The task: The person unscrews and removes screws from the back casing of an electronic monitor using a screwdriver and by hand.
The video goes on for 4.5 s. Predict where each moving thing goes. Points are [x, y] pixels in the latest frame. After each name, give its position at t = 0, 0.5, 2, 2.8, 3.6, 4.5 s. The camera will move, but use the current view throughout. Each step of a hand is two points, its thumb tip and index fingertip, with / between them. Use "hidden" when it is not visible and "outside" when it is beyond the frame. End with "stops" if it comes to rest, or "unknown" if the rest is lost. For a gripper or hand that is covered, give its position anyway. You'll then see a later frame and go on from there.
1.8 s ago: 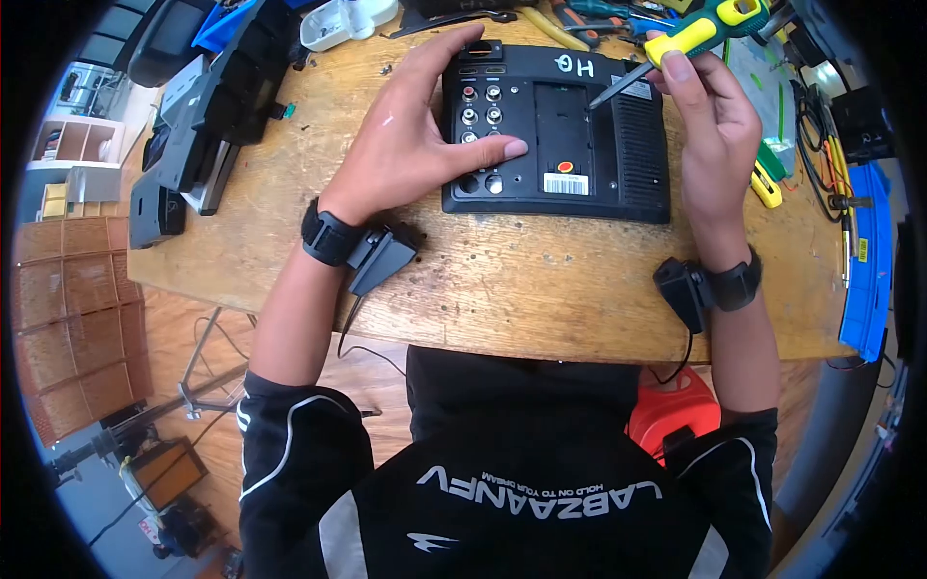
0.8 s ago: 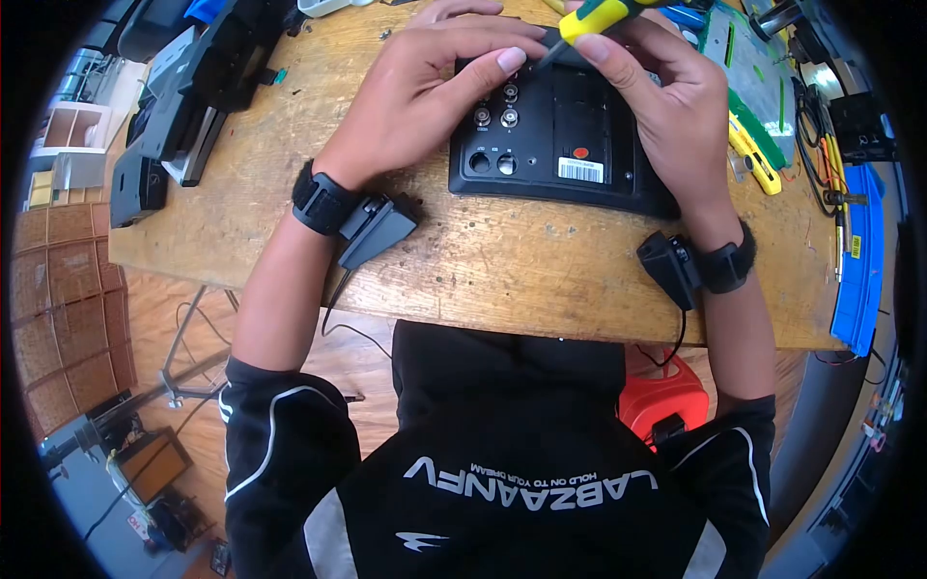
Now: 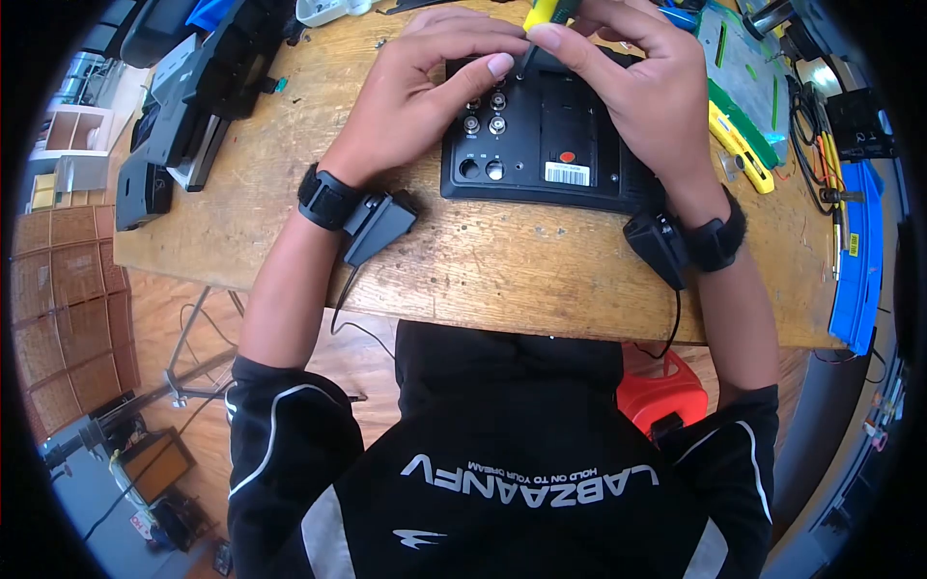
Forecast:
green and yellow screwdriver: [545, 16] outside [532, 6] [533, 7] [521, 10] [525, 0]
left hand: [502, 65]/[516, 44] [525, 57]/[533, 35] [544, 64]/[539, 44] [536, 58]/[525, 46] [524, 60]/[504, 45] [531, 57]/[528, 44]
right hand: [545, 32]/[560, 18] [531, 20]/outside [546, 19]/[529, 4] [541, 23]/[537, 1] [532, 34]/outside [534, 38]/[528, 4]

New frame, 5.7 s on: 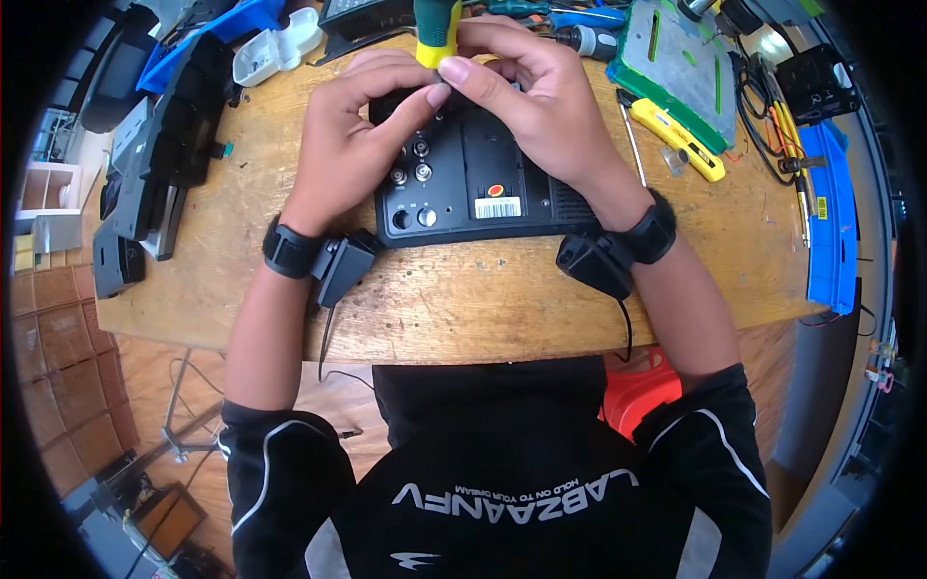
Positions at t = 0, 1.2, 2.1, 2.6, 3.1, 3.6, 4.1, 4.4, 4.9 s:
green and yellow screwdriver: [436, 41] [376, 95] [455, 38] [447, 48] [509, 54] [535, 46] [532, 45] [529, 50] [526, 52]
left hand: [443, 102]/[439, 79] [450, 128]/[444, 94] [427, 98]/[442, 80] [438, 102]/[440, 90] [425, 122]/[431, 98] [424, 98]/[420, 78] [413, 99]/[414, 88] [435, 122]/[432, 110] [438, 125]/[431, 114]
right hand: [445, 83]/[436, 40] [428, 132]/[426, 80] [464, 63]/[465, 26] [458, 60]/[453, 29] [500, 25]/[481, 15] [547, 9]/[514, 9] [541, 4]/[511, 8] [539, 6]/[507, 9] [532, 6]/[501, 6]

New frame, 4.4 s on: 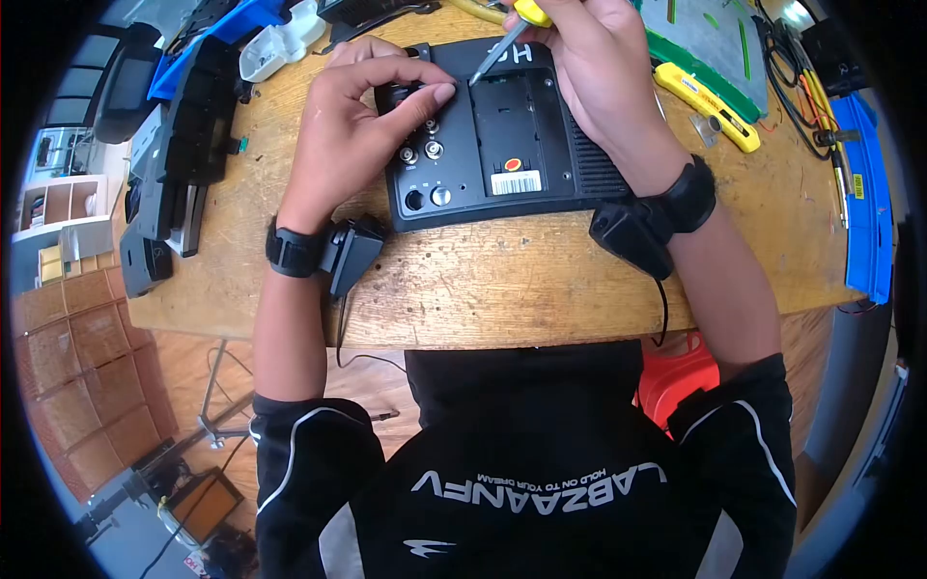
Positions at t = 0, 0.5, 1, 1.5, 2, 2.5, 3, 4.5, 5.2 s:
green and yellow screwdriver: [532, 13] [529, 16] [527, 14] [509, 24] [488, 16] [421, 21] [426, 18] [416, 37] [430, 38]
left hand: [442, 97]/[437, 85] [446, 100]/[438, 90] [444, 101]/[441, 83] [452, 91]/[451, 60] [464, 93]/[450, 70] [437, 69]/[425, 47] [435, 71]/[430, 51] [434, 85]/[425, 55] [430, 82]/[424, 63]
right hand: outside outside outside outside [447, 46]/[434, 2] [456, 15]/outside [447, 12]/outside [444, 44]/[434, 20] [428, 60]/[430, 16]

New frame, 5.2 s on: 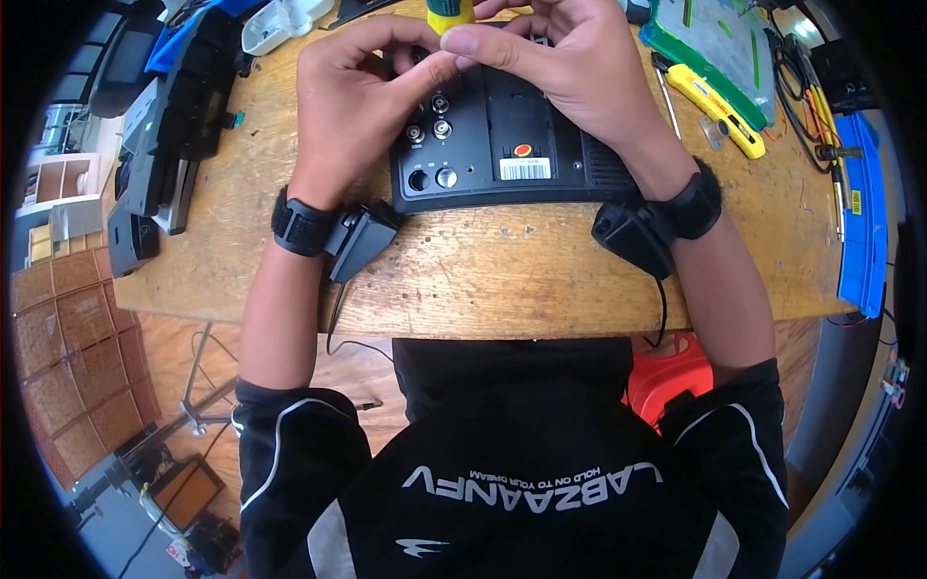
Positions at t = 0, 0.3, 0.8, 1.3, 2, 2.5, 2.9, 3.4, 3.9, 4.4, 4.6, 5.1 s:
green and yellow screwdriver: [449, 14] [449, 8] [453, 7] [456, 8] [454, 11] [452, 13] [458, 7] outside outside outside outside outside
left hand: [442, 60]/[438, 41] [458, 56]/[453, 35] [466, 58]/[457, 33] [465, 59]/[455, 36] [458, 58]/[446, 40] [459, 59]/[449, 43] [465, 55]/[462, 36] [459, 54]/[453, 40] [457, 53]/[449, 36] [463, 58]/[453, 37] [460, 53]/[454, 33] [294, 41]/[289, 37]
right hand: [448, 33]/outside outside [467, 0]/outside [452, 11]/outside outside [470, 2]/outside [470, 10]/outside [464, 16]/outside [467, 13]/outside [460, 20]/outside [470, 6]/outside [471, 0]/outside

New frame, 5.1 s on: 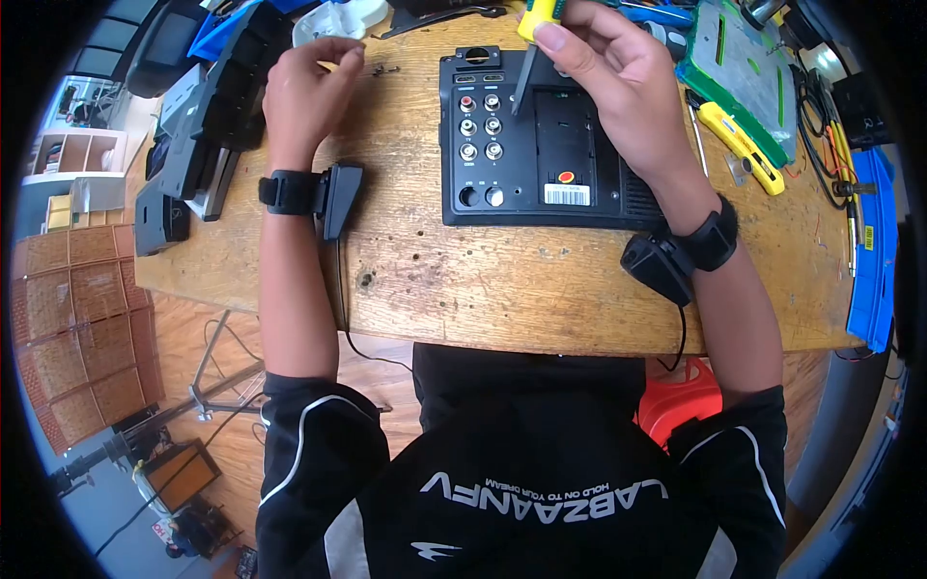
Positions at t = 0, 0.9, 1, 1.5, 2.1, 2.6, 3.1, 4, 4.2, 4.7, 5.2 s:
green and yellow screwdriver: [539, 20] [538, 21] [545, 11] [554, 1] [556, 5] [549, 11] [531, 61] [526, 106] [526, 108] [514, 115] [522, 115]
left hand: [350, 46]/[343, 42] [361, 49]/[351, 49] [378, 46]/[376, 47] [487, 182]/[496, 170] [503, 186]/[514, 171] [503, 192]/[514, 177] [482, 134]/[501, 123] [491, 182]/[495, 158] [495, 192]/[502, 155] [497, 185]/[500, 132] [497, 192]/[495, 134]
right hand: [536, 34]/[522, 25] [550, 13]/[540, 22] [552, 14]/[542, 24] [550, 12]/[541, 13] [559, 13]/[546, 22] [551, 16]/[539, 19] [527, 91]/[508, 61] [549, 158]/[505, 104] [533, 169]/[502, 104] [518, 160]/[485, 98] [515, 193]/[496, 122]

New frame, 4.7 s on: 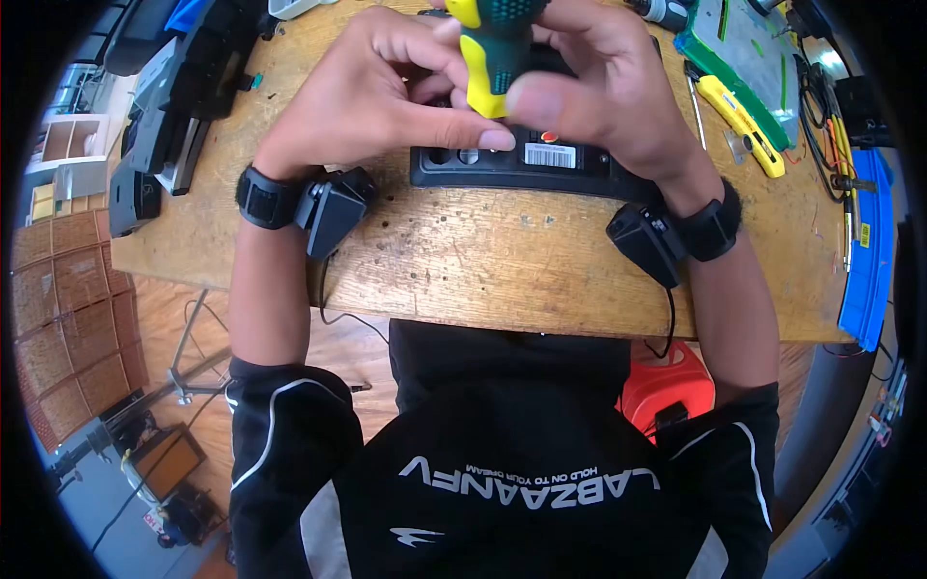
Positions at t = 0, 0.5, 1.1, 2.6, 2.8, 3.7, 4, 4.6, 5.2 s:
green and yellow screwdriver: [494, 62] [503, 64] [497, 59] [460, 54] [498, 45] [497, 48] [500, 36] [516, 32] [505, 35]
left hand: [473, 142]/[479, 86] [474, 151]/[474, 89] [461, 139]/[473, 96] [498, 139]/[496, 83] [495, 134]/[477, 116] [494, 128]/[468, 115] [494, 138]/[477, 119] stops
right hand: [495, 103]/[459, 40] [490, 144]/[471, 66] [514, 92]/[455, 38] [507, 109]/[472, 57] [516, 90]/[464, 45] [491, 114]/[453, 40] [510, 95]/[460, 42] [555, 118]/[480, 57] [522, 77]/[462, 17]

